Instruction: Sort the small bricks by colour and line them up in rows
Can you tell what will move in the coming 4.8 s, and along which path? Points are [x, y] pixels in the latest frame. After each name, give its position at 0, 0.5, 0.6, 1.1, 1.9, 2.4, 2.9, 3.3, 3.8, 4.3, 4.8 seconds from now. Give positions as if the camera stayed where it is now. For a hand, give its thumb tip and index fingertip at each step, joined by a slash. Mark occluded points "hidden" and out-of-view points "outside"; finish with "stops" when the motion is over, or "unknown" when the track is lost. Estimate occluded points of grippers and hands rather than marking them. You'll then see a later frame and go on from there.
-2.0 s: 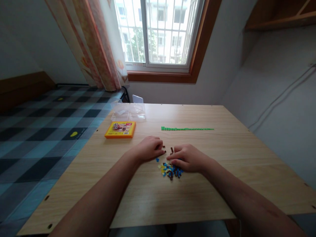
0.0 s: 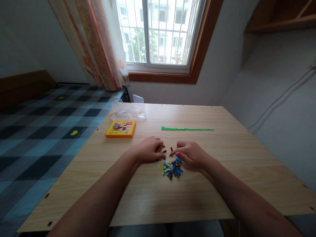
left hand: [165, 157]/[158, 153] [169, 162]/[162, 154] [168, 162]/[161, 154] [169, 159]/[162, 154] [166, 160]/[161, 155] [171, 164]/[164, 154] [168, 152]/[162, 151] [164, 144]/[162, 142] [166, 155]/[168, 146] [160, 150]/[161, 148] [164, 152]/[163, 151]
right hand: [174, 155]/[172, 157] [175, 163]/[174, 166] [175, 164]/[173, 166] [175, 162]/[177, 165] [175, 162]/[177, 166] [175, 156]/[177, 161] [177, 158]/[180, 163] [178, 152]/[179, 158] [176, 154]/[174, 157] [178, 153]/[180, 160] [175, 154]/[174, 159]

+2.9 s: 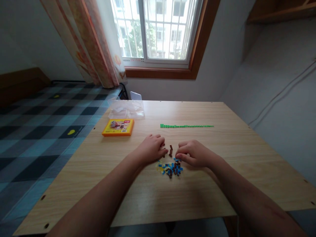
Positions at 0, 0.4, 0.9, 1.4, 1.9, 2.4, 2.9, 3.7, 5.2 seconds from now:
left hand: [167, 150]/[161, 149] [163, 142]/[161, 140] [166, 154]/[167, 144] [159, 149]/[160, 146] [163, 150]/[162, 149] [168, 153]/[170, 145] [168, 148]/[170, 149] [166, 157]/[172, 161] [164, 155]/[171, 159]
right hand: [176, 156]/[180, 161] [177, 150]/[179, 156] [175, 152]/[173, 155] [177, 151]/[180, 158] [174, 152]/[174, 157] [177, 149]/[177, 156] [176, 158]/[174, 159] [179, 156]/[175, 158] [178, 151]/[175, 153]

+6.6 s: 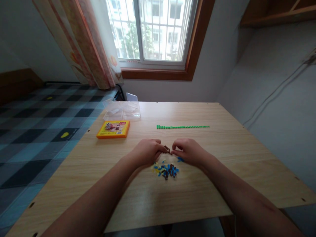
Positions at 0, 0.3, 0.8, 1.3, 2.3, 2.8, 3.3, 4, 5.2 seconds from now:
left hand: [160, 152]/[168, 153] [159, 154]/[166, 157] [157, 153]/[164, 155] [162, 164]/[173, 168] [160, 155]/[169, 158] [160, 151]/[167, 151] [159, 149]/[164, 149] [160, 148]/[161, 149] [159, 166]/[165, 170]
right hand: [174, 152]/[175, 153] [177, 161]/[173, 163] [179, 163]/[172, 167] [183, 163]/[176, 167] [179, 164]/[172, 167] [178, 157]/[172, 161] [179, 164]/[175, 167] [175, 149]/[173, 150] [173, 171]/[168, 173]

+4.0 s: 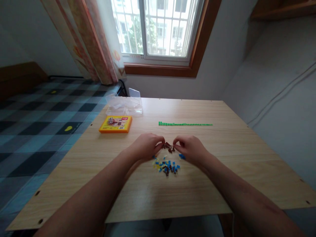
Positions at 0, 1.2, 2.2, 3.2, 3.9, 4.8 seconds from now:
left hand: [161, 145]/[163, 146] [160, 162]/[165, 166] [162, 146]/[165, 147] [161, 164]/[166, 166] [162, 166]/[166, 169] [167, 146]/[170, 147]
right hand: [176, 146]/[175, 147] [174, 168]/[168, 169] [174, 146]/[172, 147] [178, 167]/[172, 170] [176, 168]/[172, 169] [177, 143]/[173, 144]

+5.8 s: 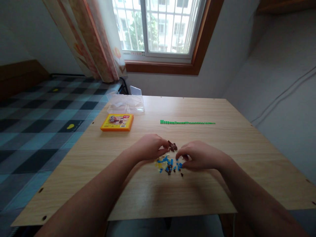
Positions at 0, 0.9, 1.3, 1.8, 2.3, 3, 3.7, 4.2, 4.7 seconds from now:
tiny white brick: hidden hidden hidden [181, 168] [190, 145] [208, 160] hidden hidden hidden
left hand: [167, 150]/[167, 152] [169, 157]/[172, 159] [170, 162]/[177, 166] [174, 168]/[179, 171] [173, 152]/[175, 154] [159, 128]/[159, 128] stops
right hand: [186, 165]/[177, 162] [186, 155]/[183, 157] [184, 159]/[181, 163] [186, 165]/[183, 169] [194, 146]/[191, 149] [209, 148]/[208, 150] [192, 154]/[190, 156] [184, 152]/[181, 151] [186, 158]/[183, 161]

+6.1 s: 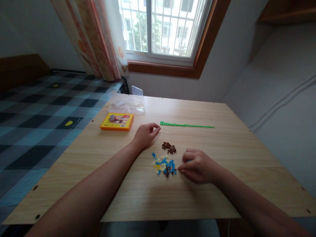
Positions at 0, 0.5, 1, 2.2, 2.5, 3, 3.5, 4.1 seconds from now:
small dark brown brick: [180, 171] hidden hidden [181, 163] [178, 151] hidden hidden hidden
right hand: [183, 171]/[179, 172] [182, 172]/[176, 173] [183, 170]/[176, 171] [183, 162]/[180, 165] [185, 151]/[181, 151] [182, 159]/[176, 156] [178, 172]/[169, 168] [177, 174]/[171, 169]

